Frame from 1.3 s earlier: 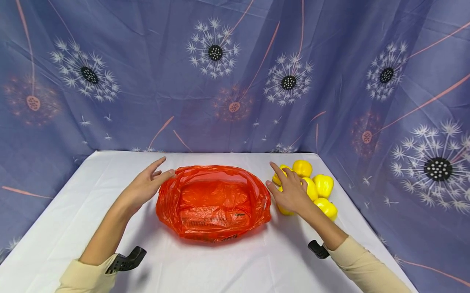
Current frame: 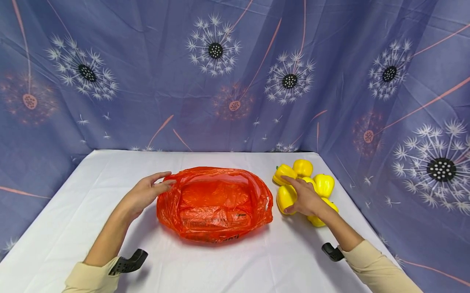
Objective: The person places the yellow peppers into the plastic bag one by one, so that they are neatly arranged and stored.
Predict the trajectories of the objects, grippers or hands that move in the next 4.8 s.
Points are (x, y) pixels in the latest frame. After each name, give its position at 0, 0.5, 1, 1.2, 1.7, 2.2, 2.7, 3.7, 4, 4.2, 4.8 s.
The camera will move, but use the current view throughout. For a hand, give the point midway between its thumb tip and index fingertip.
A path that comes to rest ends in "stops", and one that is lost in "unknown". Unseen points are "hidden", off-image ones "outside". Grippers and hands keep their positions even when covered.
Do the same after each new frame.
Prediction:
yellow bell pepper: (286, 200) (287, 200) (286, 200) (286, 200) (286, 199) (285, 191) (287, 181) (265, 166) (252, 167) (243, 169) (218, 180)
right hand: (284, 196) (284, 199) (284, 201) (284, 201) (284, 200) (283, 193) (287, 182) (264, 167) (251, 167) (240, 170) (215, 182)

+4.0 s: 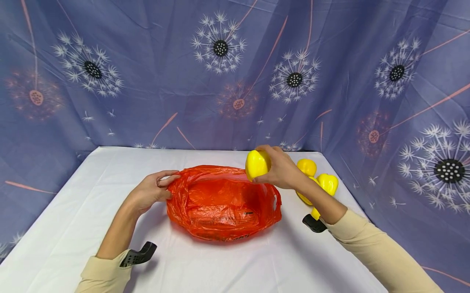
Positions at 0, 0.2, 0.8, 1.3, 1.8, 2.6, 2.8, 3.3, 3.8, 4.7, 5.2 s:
yellow bell pepper: (256, 166) (247, 167) (222, 179) (215, 188) (209, 193) (203, 189) stops
right hand: (255, 166) (244, 168) (219, 180) (211, 190) (204, 194) (200, 190) (200, 190) (200, 189) (200, 190) (200, 190) (204, 192)

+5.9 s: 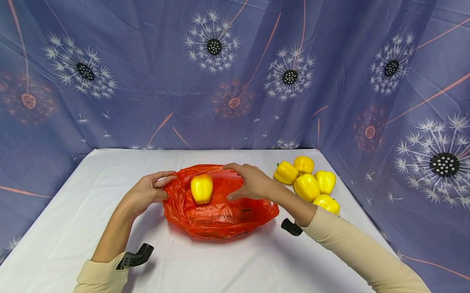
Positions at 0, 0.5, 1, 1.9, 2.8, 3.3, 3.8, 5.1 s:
right hand: (224, 184) (252, 170) (284, 171) (315, 190) (321, 205) (321, 207) (321, 208) (322, 198)

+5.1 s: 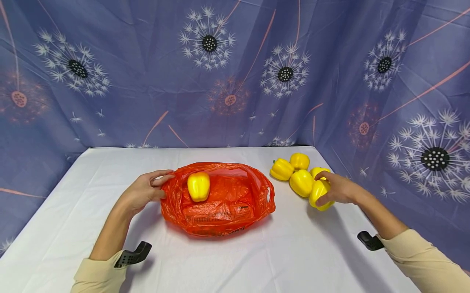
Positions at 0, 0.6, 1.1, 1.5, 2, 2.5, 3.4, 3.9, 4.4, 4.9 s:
yellow bell pepper: (321, 195) (307, 183) (290, 172) (279, 170) (265, 170) (253, 177) (235, 191) (231, 192) (227, 190) (223, 189)
right hand: (317, 194) (303, 182) (284, 171) (276, 167) (264, 169) (252, 177) (232, 190) (228, 191) (225, 188) (221, 187)

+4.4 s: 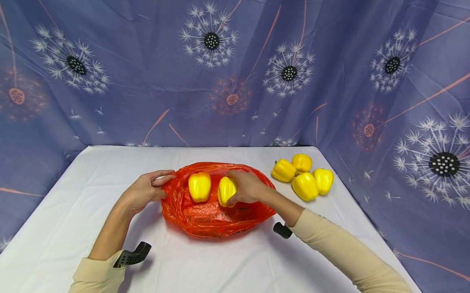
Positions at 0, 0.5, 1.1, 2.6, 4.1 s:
yellow bell pepper: (228, 191) (224, 190) (221, 188) stops
right hand: (225, 190) (222, 189) (219, 188) (218, 186) (255, 171)

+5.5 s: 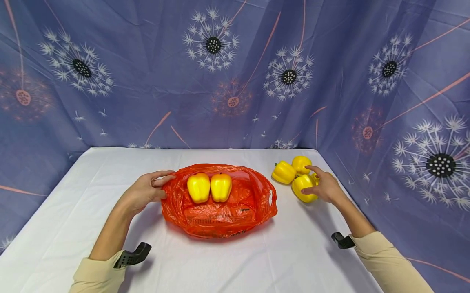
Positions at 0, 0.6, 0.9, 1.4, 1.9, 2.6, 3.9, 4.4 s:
yellow bell pepper: (304, 189) (303, 188) (304, 188) (304, 190) (304, 190) (304, 191) (302, 180) (295, 174)
right hand: (306, 180) (304, 185) (305, 186) (306, 189) (307, 190) (305, 190) (302, 179) (294, 174)

